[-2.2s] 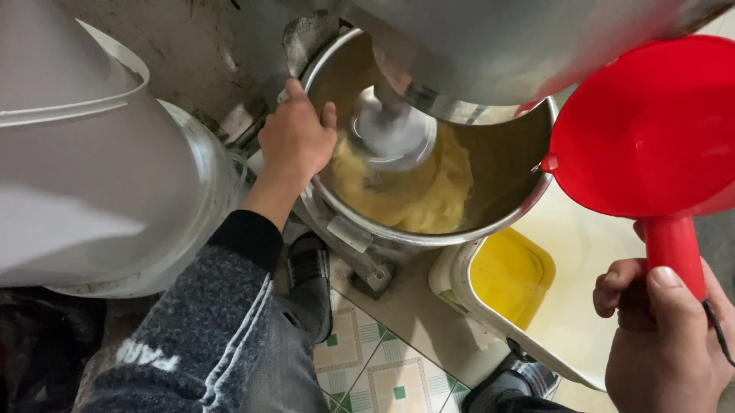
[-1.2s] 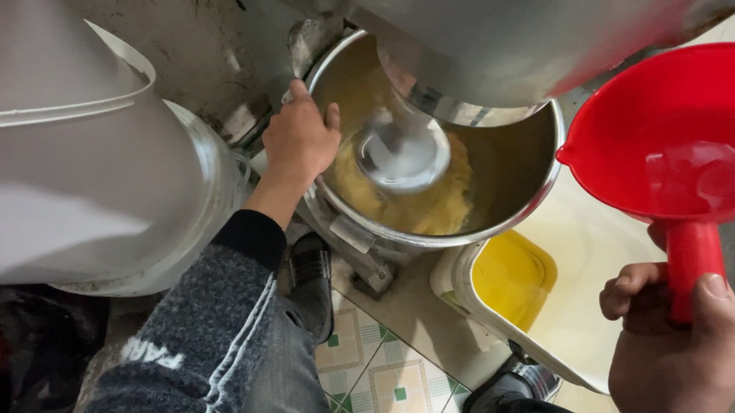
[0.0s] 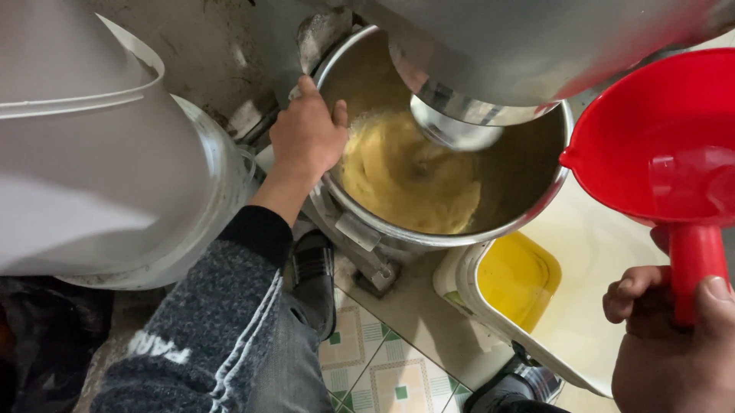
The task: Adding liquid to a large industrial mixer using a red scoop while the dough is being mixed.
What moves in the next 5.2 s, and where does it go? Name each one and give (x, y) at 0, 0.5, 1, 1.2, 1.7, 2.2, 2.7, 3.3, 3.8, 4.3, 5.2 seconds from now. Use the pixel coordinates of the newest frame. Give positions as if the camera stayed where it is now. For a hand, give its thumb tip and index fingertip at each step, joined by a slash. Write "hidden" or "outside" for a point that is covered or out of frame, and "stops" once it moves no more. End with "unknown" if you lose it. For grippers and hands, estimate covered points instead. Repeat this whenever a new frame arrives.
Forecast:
right hand: (708, 283)/(656, 242) (698, 286)/(653, 241) (680, 284)/(650, 245) (675, 283)/(650, 241) (669, 285)/(650, 242) (672, 285)/(654, 244) (683, 287)/(654, 245) (712, 284)/(661, 241) (706, 280)/(661, 240) (706, 280)/(658, 239) (685, 282)/(651, 241)

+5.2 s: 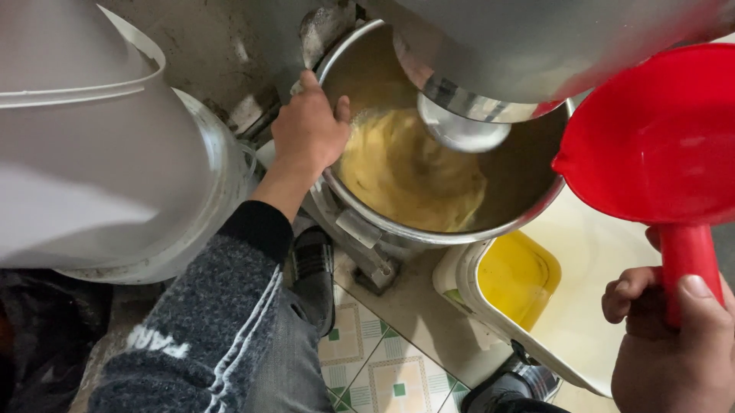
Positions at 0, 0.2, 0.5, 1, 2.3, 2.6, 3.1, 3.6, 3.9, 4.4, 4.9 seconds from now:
right hand: (688, 283)/(654, 242) (681, 285)/(649, 244) (675, 286)/(651, 246) (671, 286)/(650, 242) (707, 286)/(665, 245) (722, 287)/(672, 241) (712, 289)/(665, 242) (709, 286)/(664, 243) (708, 285)/(662, 244) (707, 286)/(661, 243) (697, 288)/(658, 243)

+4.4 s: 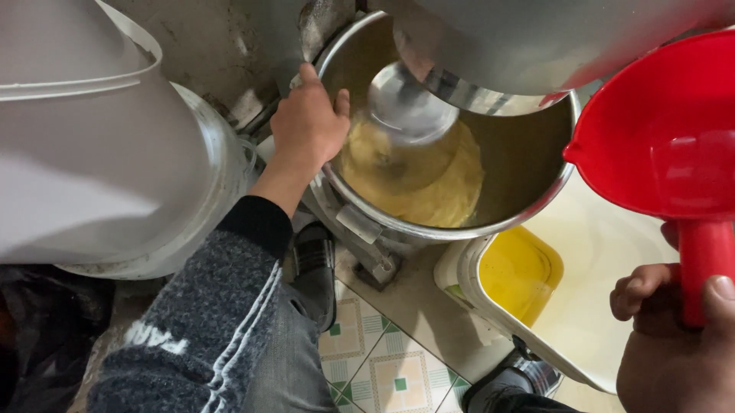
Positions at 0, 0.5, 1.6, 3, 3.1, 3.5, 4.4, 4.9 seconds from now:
red plastic scoop: (674, 140) (672, 140) (661, 138) (678, 141) (682, 141) (693, 143) (679, 136) (676, 144)
right hand: (714, 283)/(667, 239) (704, 286)/(664, 239) (673, 281)/(655, 244) (730, 285)/(677, 234) (731, 285)/(679, 232) (725, 286)/(687, 259) (715, 271)/(668, 240) (696, 288)/(666, 240)

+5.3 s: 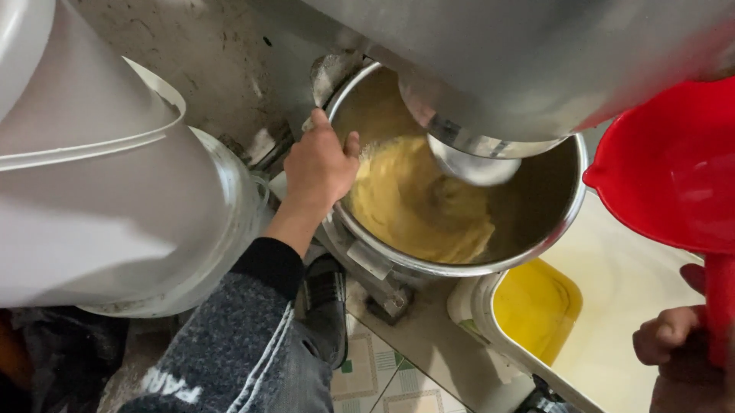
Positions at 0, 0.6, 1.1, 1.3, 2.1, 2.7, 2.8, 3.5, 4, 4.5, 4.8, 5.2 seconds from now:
left hand: (355, 133)/(321, 121) (355, 134)/(319, 118) (354, 135)/(320, 119) (355, 133)/(321, 123) (354, 134)/(316, 113) (353, 133)/(314, 111) (353, 133)/(311, 107) (353, 134)/(319, 117) stops
right hand: (729, 314)/(686, 272) (721, 311)/(681, 275) (701, 314)/(677, 276) (698, 313)/(677, 276) (702, 315)/(681, 276) (728, 318)/(691, 275) outside/(694, 274) outside/(699, 278) outside/(699, 275) outside/(699, 277) outside/(691, 276) (710, 321)/(678, 277)

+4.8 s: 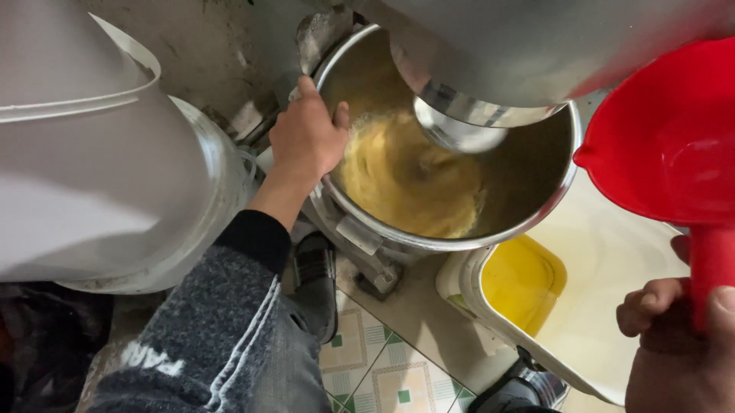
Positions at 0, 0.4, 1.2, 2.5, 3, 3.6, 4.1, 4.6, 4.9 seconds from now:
red plastic scoop: (680, 145) (672, 145) (665, 144) (680, 145) stops
right hand: (723, 294)/(678, 250) (695, 293)/(666, 250) (681, 288)/(662, 249) (727, 304)/(681, 251) (727, 319)/(691, 253) (722, 306)/(682, 246) (727, 296)/(678, 246) (725, 289)/(670, 247) (706, 291)/(664, 246)

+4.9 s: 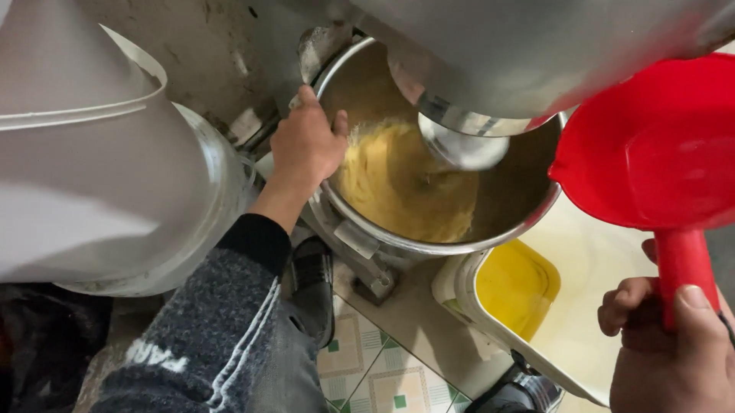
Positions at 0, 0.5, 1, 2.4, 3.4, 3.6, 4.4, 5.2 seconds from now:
red plastic scoop: (659, 154) (650, 153) (648, 152) (663, 154) (667, 154) (668, 154) (659, 151) (635, 153)
right hand: (686, 292)/(648, 250) (664, 292)/(645, 251) (659, 289)/(649, 255) (710, 293)/(661, 251) (719, 293)/(663, 250) (715, 291)/(662, 250) (695, 295)/(654, 252) (649, 290)/(643, 258)

